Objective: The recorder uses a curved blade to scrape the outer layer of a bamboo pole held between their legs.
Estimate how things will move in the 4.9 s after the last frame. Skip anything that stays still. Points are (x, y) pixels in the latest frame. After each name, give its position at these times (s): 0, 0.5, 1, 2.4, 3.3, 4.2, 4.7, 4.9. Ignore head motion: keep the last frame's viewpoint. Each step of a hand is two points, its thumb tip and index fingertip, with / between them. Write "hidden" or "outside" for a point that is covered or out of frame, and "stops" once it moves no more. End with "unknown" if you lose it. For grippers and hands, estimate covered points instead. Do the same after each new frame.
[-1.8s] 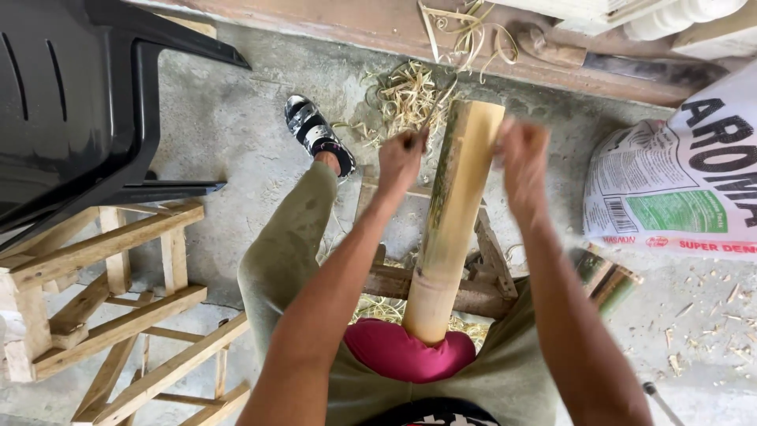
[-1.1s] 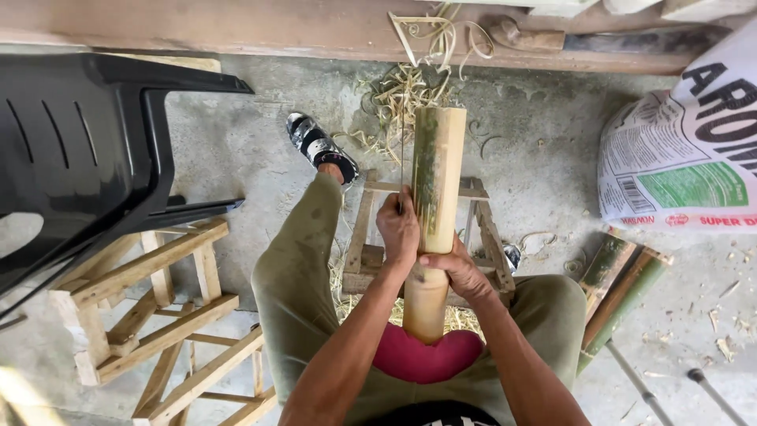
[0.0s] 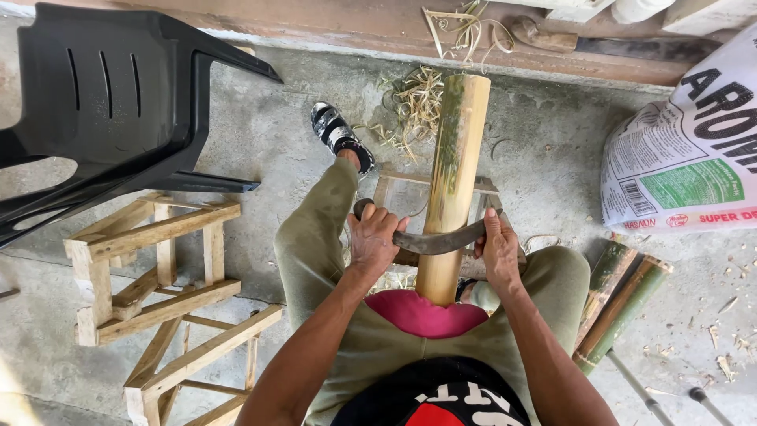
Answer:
curved metal blade with dark handle: (428, 244) (431, 220) (436, 160) (442, 156) (436, 212) (438, 196) (442, 123) (444, 85)
left hand: (407, 221)/(394, 230) (406, 183)/(395, 195) (410, 124)/(402, 136) (416, 123)/(409, 133) (414, 173)/(405, 184) (411, 163)/(409, 168) (417, 91)/(415, 98) (419, 59)/(415, 67)
right hand: (494, 211)/(480, 233) (496, 192)/(481, 215) (509, 131)/(493, 156) (511, 132)/(496, 157) (503, 189)/(487, 213) (510, 170)/(490, 191) (516, 98)/(499, 117) (517, 56)/(501, 79)

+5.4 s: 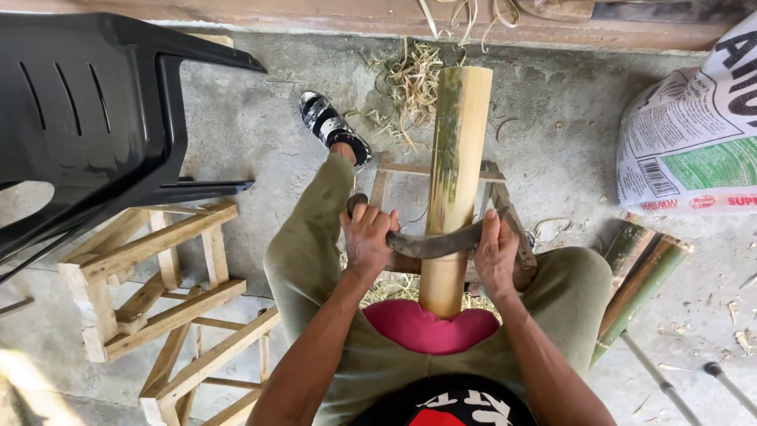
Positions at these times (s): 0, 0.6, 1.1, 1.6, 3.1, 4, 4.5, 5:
curved metal blade with dark handle: (426, 246) (437, 85) (428, 240) (434, 178) (439, 105) (439, 97) (431, 238) (436, 104)
left hand: (398, 215)/(387, 230) (402, 69)/(402, 79) (398, 209)/(389, 225) (400, 142)/(397, 152) (404, 100)/(404, 107) (401, 87)/(401, 94) (400, 213)/(390, 226) (399, 90)/(398, 98)
right hand: (494, 211)/(485, 237) (521, 26)/(507, 56) (497, 202)/(485, 228) (513, 136)/(500, 161) (516, 52)/(507, 81) (516, 33)/(504, 67) (492, 203)/(484, 226) (509, 37)/(501, 72)

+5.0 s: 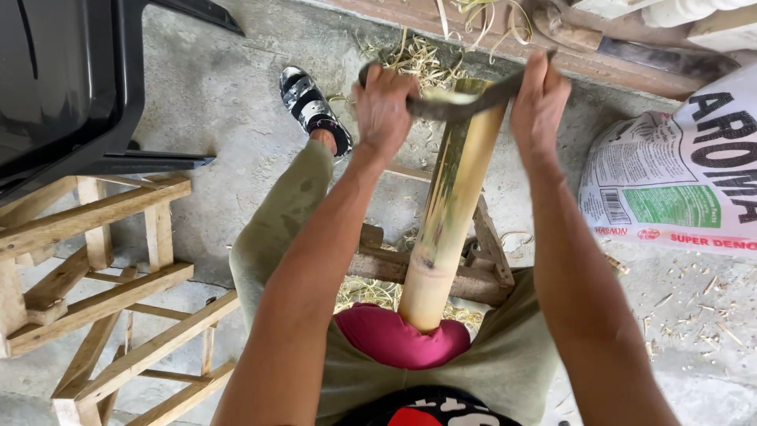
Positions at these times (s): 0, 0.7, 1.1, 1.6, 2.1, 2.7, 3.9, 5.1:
curved metal blade with dark handle: (451, 110) (427, 242) (455, 101) (422, 128) (435, 156) (424, 266) (425, 256) (430, 223)
partly peeled bamboo pole: (452, 206) (452, 206) (452, 206) (448, 214) (447, 228) (451, 212) stops
left hand: (413, 88)/(411, 97) (400, 207)/(390, 220) (418, 78)/(416, 87) (433, 161)/(438, 179) (426, 170)/(426, 190) (398, 234)/(383, 245) (405, 213)/(391, 223) (403, 185)/(399, 193)
right hand: (542, 53)/(523, 88) (504, 214)/(485, 236) (552, 53)/(525, 78) (413, 250)/(466, 219) (432, 272)/(440, 223) (494, 237)/(473, 255) (503, 228)/(481, 247) (514, 197)/(487, 213)

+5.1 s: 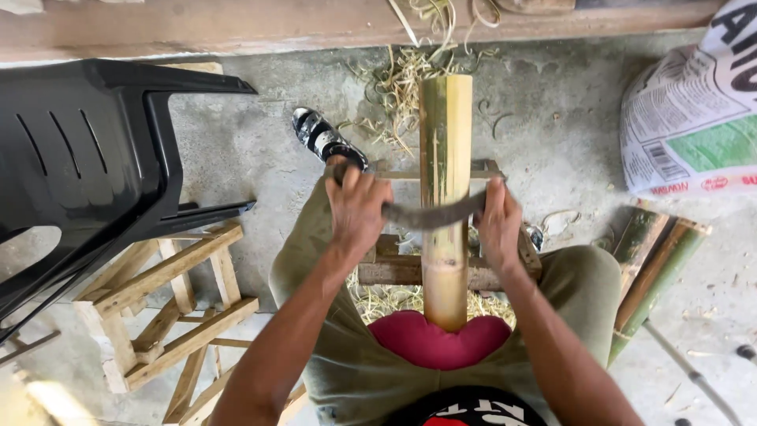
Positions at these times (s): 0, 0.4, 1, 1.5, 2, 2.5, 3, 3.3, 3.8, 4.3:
curved metal blade with dark handle: (421, 219) (425, 217) (411, 77) (419, 250) (419, 143) (423, 234) (418, 153) (428, 112) (421, 247) (424, 108)
left hand: (388, 189)/(384, 197) (395, 183)/(388, 192) (379, 61)/(377, 68) (387, 221)/(379, 239) (382, 123)/(381, 133) (389, 204)/(381, 217) (378, 139)/(378, 149) (384, 111)/(387, 114) (385, 224)/(376, 237) (385, 101)/(380, 103)
right hand: (498, 178)/(478, 199) (501, 189)/(481, 212) (496, 31)/(479, 59) (487, 206)/(483, 237) (501, 87)/(488, 117) (492, 176)/(483, 202) (493, 88)/(485, 122) (495, 35)/(490, 67) (481, 202)/(478, 228) (492, 32)/(490, 52)

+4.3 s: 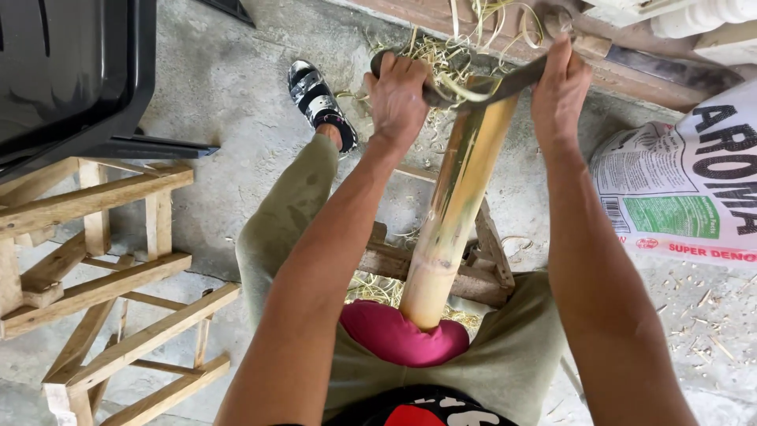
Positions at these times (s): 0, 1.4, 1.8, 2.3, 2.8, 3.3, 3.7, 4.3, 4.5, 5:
curved metal blade with dark handle: (470, 98) (460, 146) (440, 204) (467, 79) (335, 226) (337, 263) (305, 252) (296, 269) (296, 269) (296, 255)
partly peeled bamboo pole: (458, 205) (458, 205) (458, 205) (458, 205) (479, 194) (455, 229) (471, 226) (470, 234) stops
left hand: (433, 78)/(428, 78) (419, 136)/(418, 139) (409, 178)/(400, 188) (426, 81)/(422, 94) (297, 238)/(288, 246) (296, 272)/(285, 272) (273, 283)/(262, 273) (261, 286)/(261, 284) (263, 289)/(260, 283) (265, 276)/(262, 273)
right hand: (566, 42)/(550, 62) (543, 85)/(528, 120) (514, 157)/(502, 187) (561, 7)/(543, 42) (434, 242)/(505, 216) (417, 264)/(486, 239) (428, 247)/(443, 214) (427, 201)/(427, 211) (437, 184)/(427, 196) (484, 151)/(558, 116)

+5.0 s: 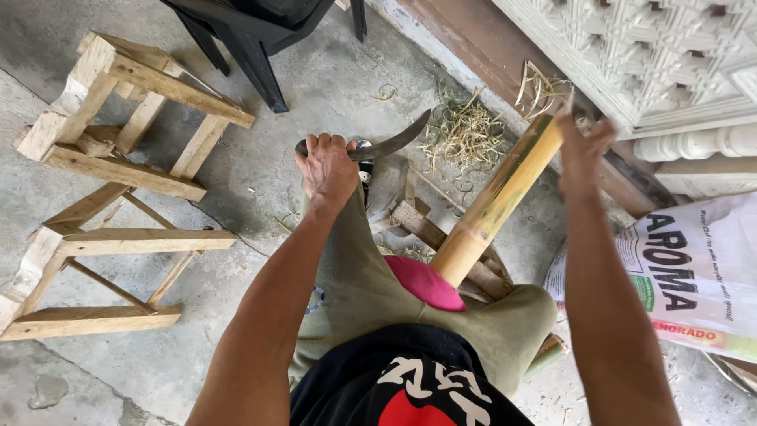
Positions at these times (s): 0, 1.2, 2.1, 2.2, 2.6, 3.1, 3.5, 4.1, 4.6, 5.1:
curved metal blade with dark handle: (382, 148) (401, 143) (421, 172) (424, 164) (426, 170) (403, 160) (412, 159) (409, 152) (470, 229) (488, 214)
partly peeled bamboo pole: (499, 200) (505, 199) (499, 214) (499, 212) (498, 215) (499, 217) (494, 209) (498, 211) stops
left hand: (349, 152)/(343, 153) (366, 146)/(356, 149) (387, 172)/(384, 167) (389, 166)/(382, 167) (401, 165)/(383, 171) (379, 163)/(361, 174) (387, 160)/(368, 171) (381, 160)/(365, 171) (465, 202)/(451, 201) (485, 175)/(478, 178)
right hand: (552, 122)/(598, 122) (488, 206)/(501, 208) (459, 228)/(497, 238) (457, 228)/(495, 238) (455, 230)/(493, 238) (475, 231)/(498, 241) (511, 249)/(505, 258) (513, 225)/(505, 242) (539, 247)/(510, 254) (550, 220)/(524, 235)

